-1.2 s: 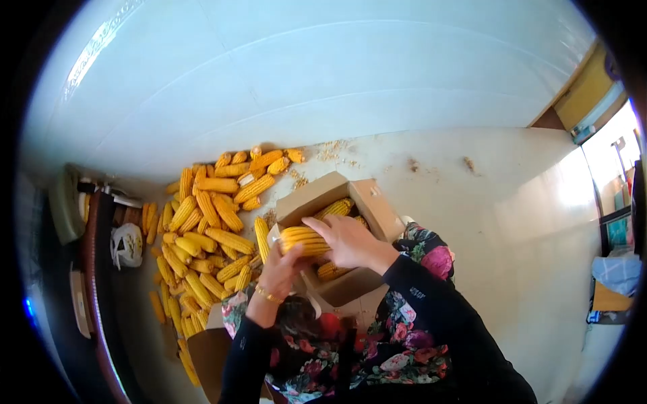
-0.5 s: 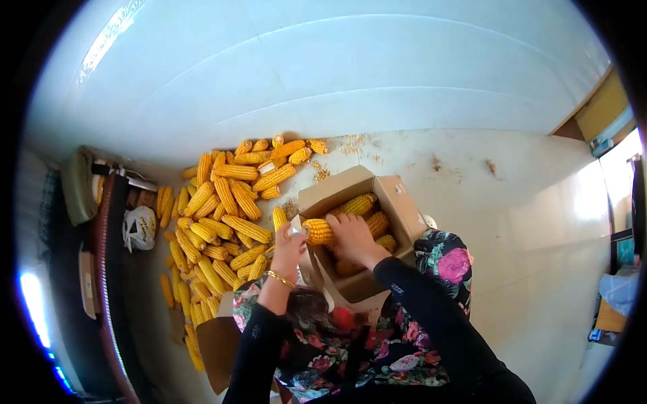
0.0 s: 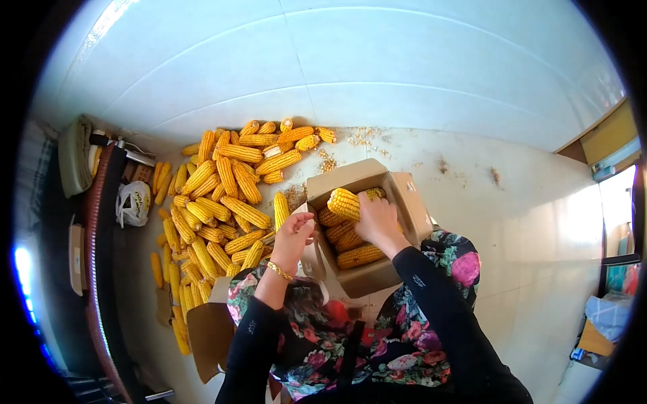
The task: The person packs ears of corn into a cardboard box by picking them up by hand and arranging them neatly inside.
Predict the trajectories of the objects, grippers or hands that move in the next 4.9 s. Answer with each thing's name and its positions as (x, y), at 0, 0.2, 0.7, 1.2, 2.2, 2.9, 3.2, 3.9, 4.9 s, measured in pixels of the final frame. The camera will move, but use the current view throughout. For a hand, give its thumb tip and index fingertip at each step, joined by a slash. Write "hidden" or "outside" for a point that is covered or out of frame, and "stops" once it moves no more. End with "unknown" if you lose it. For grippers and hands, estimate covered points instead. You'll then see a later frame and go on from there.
yellow ear of corn: (352, 207) (360, 230) (361, 218) (366, 221) (341, 223) stops
yellow ear of corn: hidden hidden hidden hidden hidden hidden hidden (243, 332) (374, 202)
left hand: (310, 222)/(311, 216) (314, 222)/(315, 218) (326, 225)/(326, 220) (199, 274)/(188, 266) (254, 316)/(254, 316) (254, 310)/(257, 311) (251, 309)/(255, 311) (231, 327)/(241, 327) (325, 217)/(312, 199)
right hand: (360, 220)/(365, 200) (354, 220)/(361, 221) (350, 222)/(353, 225) (387, 210)/(386, 202) (363, 235)/(359, 219) (353, 242)/(344, 218) (368, 219)/(353, 211) (357, 242)/(347, 224) (368, 194)/(364, 199)

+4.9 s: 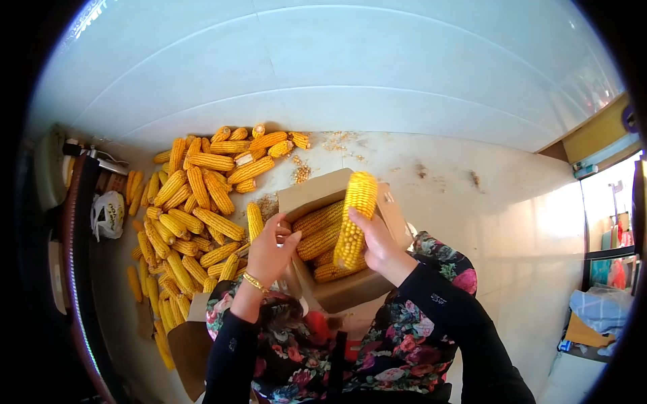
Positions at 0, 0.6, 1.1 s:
yellow ear of corn: (355, 220) (346, 225) (340, 238)
right hand: (349, 213)/(345, 217) (338, 226)/(351, 222) (337, 226)/(335, 230)

